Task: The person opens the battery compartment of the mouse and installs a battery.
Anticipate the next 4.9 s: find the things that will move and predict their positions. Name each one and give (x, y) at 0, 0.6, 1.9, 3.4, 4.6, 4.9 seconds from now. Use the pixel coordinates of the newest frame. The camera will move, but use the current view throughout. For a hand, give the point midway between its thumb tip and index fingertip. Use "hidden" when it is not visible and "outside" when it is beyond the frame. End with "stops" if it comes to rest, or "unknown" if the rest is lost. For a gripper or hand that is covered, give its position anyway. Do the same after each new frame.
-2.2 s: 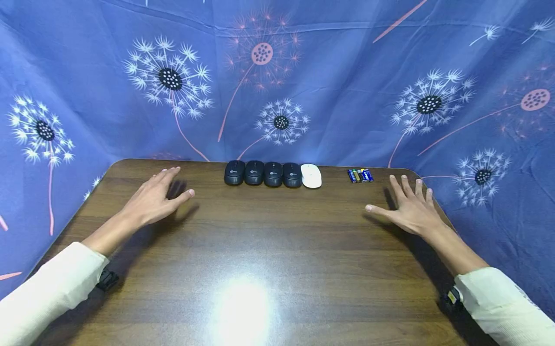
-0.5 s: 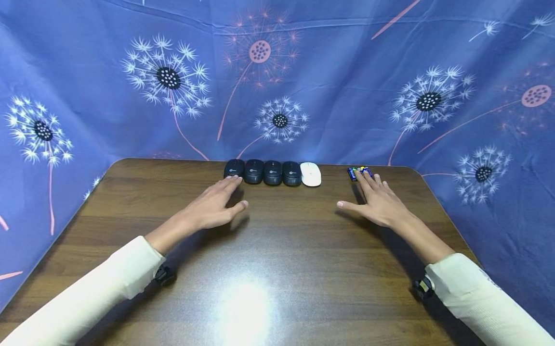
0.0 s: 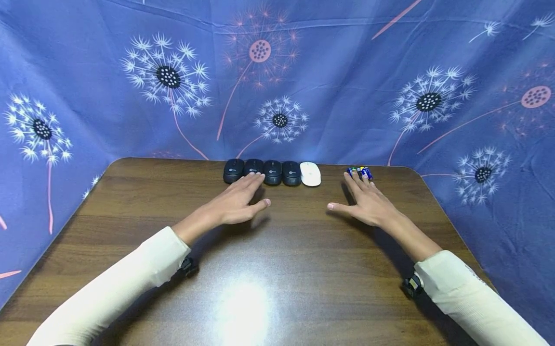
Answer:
white computer mouse: (310, 174) (310, 174) (310, 174) (312, 178) (315, 187) (314, 189)
left hand: (271, 188) (290, 190) (311, 185) (318, 191) (318, 198) (318, 201)
right hand: (345, 188) (336, 192) (328, 186) (324, 193) (329, 198) (328, 200)

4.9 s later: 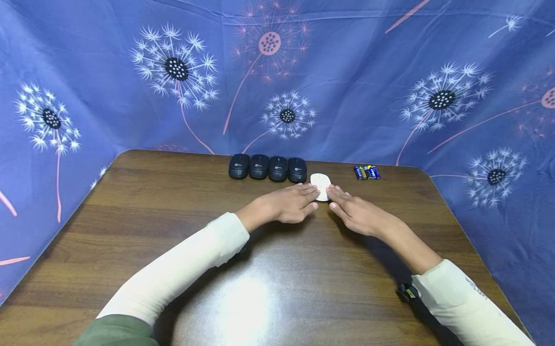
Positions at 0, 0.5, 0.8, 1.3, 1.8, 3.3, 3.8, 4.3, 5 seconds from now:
white computer mouse: (321, 186) (321, 190) (318, 192) (314, 196) (304, 199) (284, 203) stops
right hand: (335, 198) (334, 202) (333, 204) (327, 208) (316, 212) (294, 217) (295, 213) (302, 206) (297, 204)

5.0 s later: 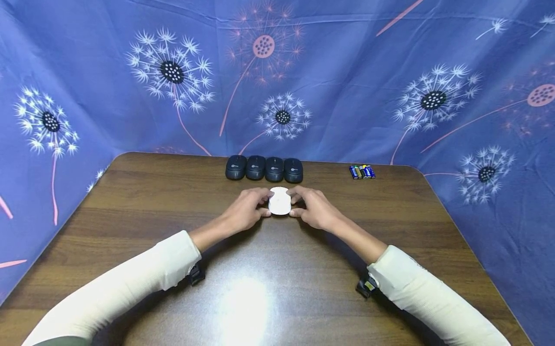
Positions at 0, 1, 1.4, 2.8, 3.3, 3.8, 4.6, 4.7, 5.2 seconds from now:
white computer mouse: (279, 201) (284, 198) (285, 198) (284, 208) (283, 209) (282, 210) stops
white battery cover: hidden hidden hidden (285, 194) (285, 194) (284, 194) (290, 184) (291, 183) (300, 185)
left hand: (277, 206) (282, 200) (283, 196) (287, 199) (286, 199) (285, 201) stops
right hand: (293, 204) (297, 200) (299, 198) (297, 201) (293, 203) (292, 204) (296, 189) (298, 187) (307, 189)

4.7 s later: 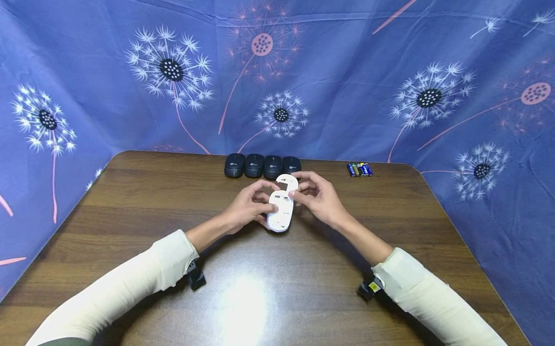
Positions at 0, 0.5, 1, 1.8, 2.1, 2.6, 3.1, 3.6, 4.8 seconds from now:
white computer mouse: (280, 211) (278, 209) (278, 207) (278, 206) (277, 204) (275, 197) (281, 193) stops
white battery cover: (290, 181) (299, 183) (311, 195) (314, 217) (309, 223) stops
left hand: (283, 201) (281, 199) (281, 197) (281, 196) (278, 194) (278, 187) (284, 183) stops
right hand: (297, 185) (305, 186) (320, 199) (320, 222) (316, 228) (315, 228) (318, 224) (326, 215) (354, 192)

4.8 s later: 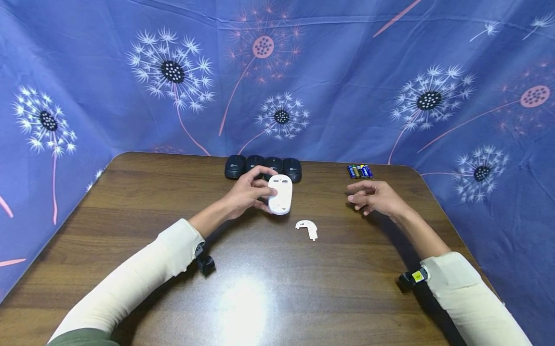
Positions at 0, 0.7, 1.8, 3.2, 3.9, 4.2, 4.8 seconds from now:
white computer mouse: (279, 194) (280, 194) (283, 195) (285, 200) stops
left hand: (281, 184) (282, 184) (284, 186) (287, 190) stops
right hand: (355, 193) (370, 186) (381, 181) (382, 171) (377, 170) (377, 171) (387, 170)

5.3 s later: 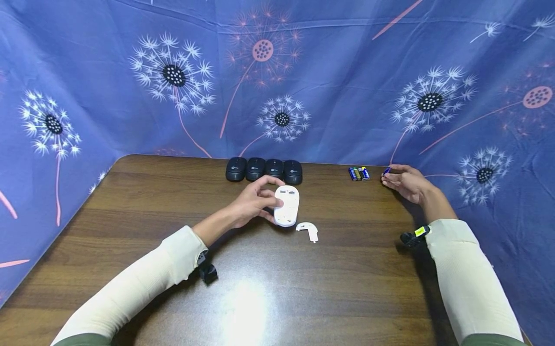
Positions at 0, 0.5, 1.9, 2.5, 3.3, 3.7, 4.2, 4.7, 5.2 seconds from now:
blue AA battery: (385, 173) (387, 172) (374, 180) (349, 182) (320, 187) (309, 188) (300, 186) (295, 187) (290, 196)
right hand: (393, 171) (395, 168) (384, 177) (356, 179) (327, 184) (317, 185) (306, 184) (301, 186) (294, 192)

